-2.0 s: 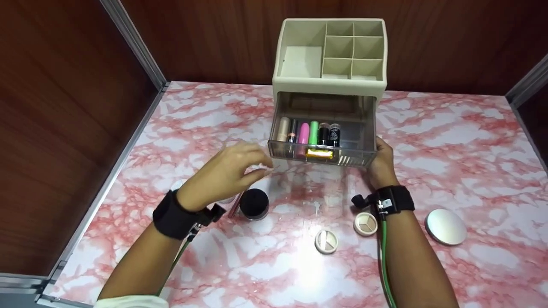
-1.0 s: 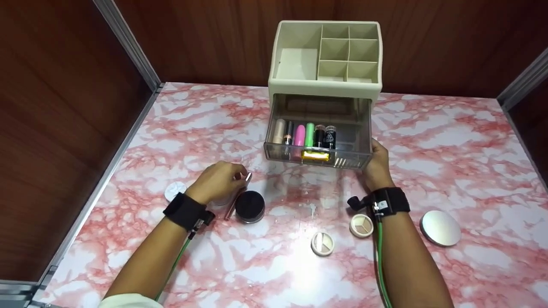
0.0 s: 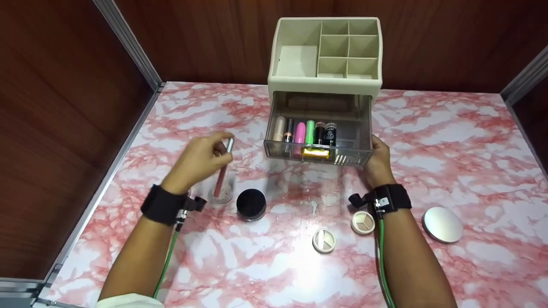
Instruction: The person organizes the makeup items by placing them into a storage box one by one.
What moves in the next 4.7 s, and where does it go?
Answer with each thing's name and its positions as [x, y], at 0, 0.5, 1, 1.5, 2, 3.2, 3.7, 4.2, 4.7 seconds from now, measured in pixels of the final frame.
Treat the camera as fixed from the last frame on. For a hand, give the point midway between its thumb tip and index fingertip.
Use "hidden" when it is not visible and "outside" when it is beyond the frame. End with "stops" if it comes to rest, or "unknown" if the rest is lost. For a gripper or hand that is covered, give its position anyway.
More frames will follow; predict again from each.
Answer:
slim red lip gloss with silver cap: [223, 168] [239, 128] [307, 109] [346, 112] hidden hidden hidden hidden [336, 126]
left hand: [239, 143] [253, 105] [313, 112] [344, 119] [354, 112] [343, 130] [346, 133] [346, 127] [322, 121]

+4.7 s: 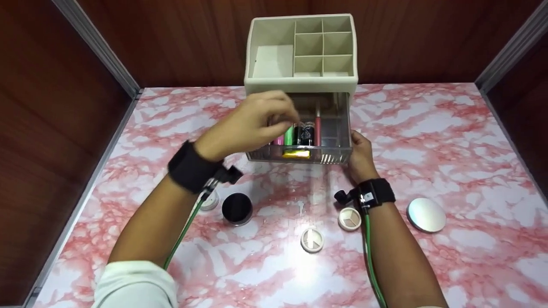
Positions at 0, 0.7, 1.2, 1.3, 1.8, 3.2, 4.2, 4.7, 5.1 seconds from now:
clear top drawer with gold handle: [299, 132] [299, 132] [299, 132] [299, 132] [299, 132] [300, 122] [302, 114] [302, 109] [303, 105]
left hand: [300, 121] [250, 127] [240, 143] [242, 148] [248, 158] [258, 144] [260, 130] [262, 121] [259, 111]
right hand: [341, 131] [339, 132] [341, 133] [344, 131] [357, 148] [346, 144] [348, 127] [348, 116] [348, 106]

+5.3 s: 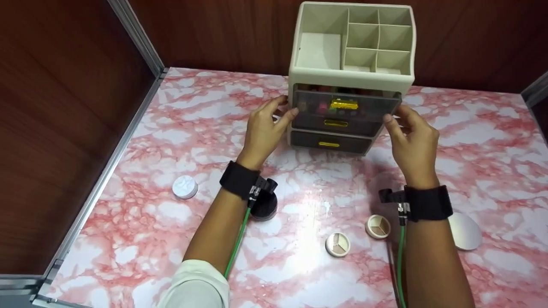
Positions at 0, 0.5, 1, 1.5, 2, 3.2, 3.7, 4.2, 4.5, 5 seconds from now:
clear middle drawer with gold handle: [337, 125] [337, 125] [337, 125] [337, 125] [337, 125] [336, 135] [336, 146] stops
right hand: [394, 107] [391, 106] [390, 107] [389, 106] [390, 113] [349, 144] [349, 167] [347, 176] [348, 177] [419, 190]

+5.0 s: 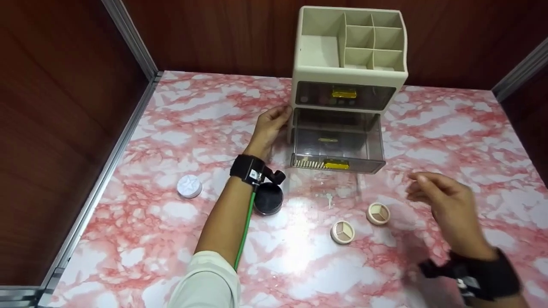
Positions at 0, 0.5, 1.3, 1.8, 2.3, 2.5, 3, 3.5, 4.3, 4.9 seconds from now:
round silver compact: [451, 212] [451, 212] [441, 196] [415, 145] [342, 136] [326, 132] [312, 141] [310, 145] stops
right hand: [416, 175] [447, 193] [436, 191] [406, 140] [336, 132] [322, 130] [309, 137] [307, 139] [310, 141] [324, 135]

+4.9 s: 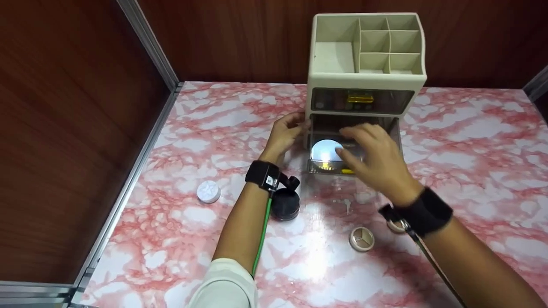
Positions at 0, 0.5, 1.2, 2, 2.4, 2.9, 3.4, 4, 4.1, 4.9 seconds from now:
round black-lidded powder jar: [285, 204] [285, 204] [285, 203] [292, 214] [309, 224] [325, 202] [363, 152] [377, 143] [377, 143] [374, 148]
right hand: [340, 141] [314, 197] [298, 209] [302, 217] [319, 226] [334, 204] [373, 154] [384, 139] [383, 140] [381, 148]

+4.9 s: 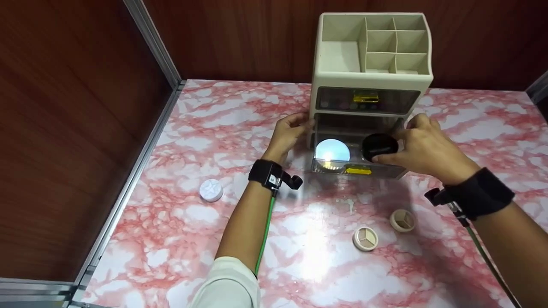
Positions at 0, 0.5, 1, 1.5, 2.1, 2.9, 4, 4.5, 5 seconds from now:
left hand: [318, 115] [318, 115] [318, 116] [318, 116] [317, 115] [297, 100] [315, 163] [317, 174] [316, 174]
right hand: [385, 148] [387, 153] [377, 137] [381, 142] [383, 142] [413, 126] [408, 170] [404, 179] [399, 181]

